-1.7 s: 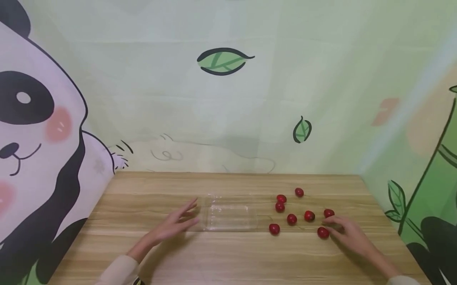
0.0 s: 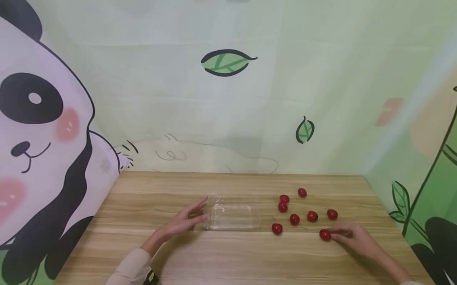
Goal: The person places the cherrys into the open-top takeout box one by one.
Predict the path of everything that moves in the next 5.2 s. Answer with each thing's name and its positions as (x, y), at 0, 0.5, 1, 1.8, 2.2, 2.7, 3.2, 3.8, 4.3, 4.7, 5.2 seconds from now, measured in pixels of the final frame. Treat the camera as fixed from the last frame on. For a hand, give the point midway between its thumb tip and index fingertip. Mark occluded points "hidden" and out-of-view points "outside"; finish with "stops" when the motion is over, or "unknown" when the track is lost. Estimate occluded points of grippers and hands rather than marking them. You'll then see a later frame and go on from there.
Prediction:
red cherry: (325, 235) (324, 234) (321, 228) (306, 216) (295, 213) (277, 209) (248, 207) (233, 205) (219, 213) (215, 219) (217, 223)
right hand: (318, 226) (318, 227) (315, 222) (303, 211) (292, 207) (276, 205) (250, 202) (236, 202) (223, 208) (220, 213) (221, 216)

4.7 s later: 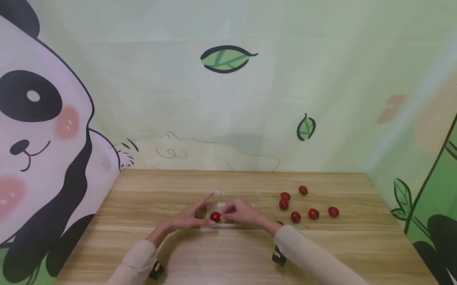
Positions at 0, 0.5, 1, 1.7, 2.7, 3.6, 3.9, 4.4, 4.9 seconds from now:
right hand: (220, 211) (222, 214) (224, 214) (236, 207) (265, 199) (294, 214) (296, 219) (294, 218) (293, 215)

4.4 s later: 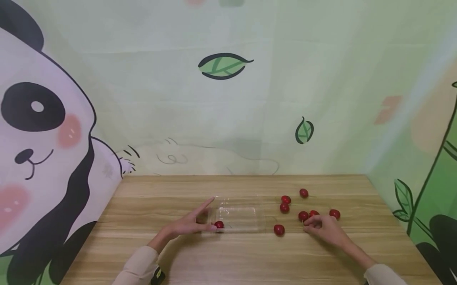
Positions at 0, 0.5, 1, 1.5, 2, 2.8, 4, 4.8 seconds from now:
red cherry: (303, 216) (304, 216) (307, 215) (304, 216) (305, 216) (300, 216) (284, 208) (267, 197)
right hand: (295, 221) (294, 218) (298, 218) (299, 218) (299, 219) (297, 214) (283, 206) (267, 197)

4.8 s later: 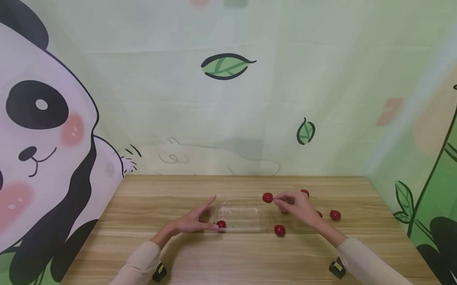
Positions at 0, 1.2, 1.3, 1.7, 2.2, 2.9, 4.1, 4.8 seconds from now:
red cherry: (268, 197) (230, 208) (228, 209) (226, 212) (224, 215) stops
right hand: (268, 197) (233, 205) (232, 205) (230, 207) (228, 209) (230, 208) (268, 209) (272, 218)

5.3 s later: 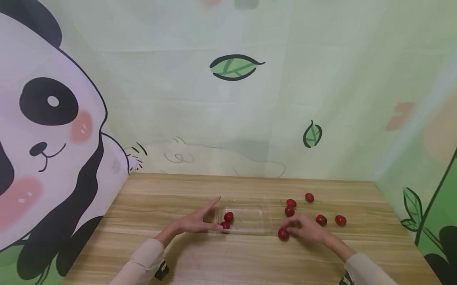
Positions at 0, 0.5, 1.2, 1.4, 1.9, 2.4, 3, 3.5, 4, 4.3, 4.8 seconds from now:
red cherry: (283, 234) (282, 235) (281, 229) (282, 225) (280, 215) (267, 207) (248, 203) (239, 205) (233, 207) stops
right hand: (277, 223) (278, 226) (279, 223) (280, 222) (279, 213) (267, 205) (251, 201) (242, 202) (237, 204) stops

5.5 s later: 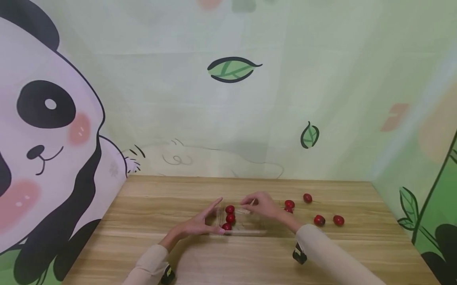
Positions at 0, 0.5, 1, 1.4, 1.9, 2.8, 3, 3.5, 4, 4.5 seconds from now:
right hand: (239, 201) (267, 194) (292, 187) (301, 188) (306, 194) (302, 196) stops

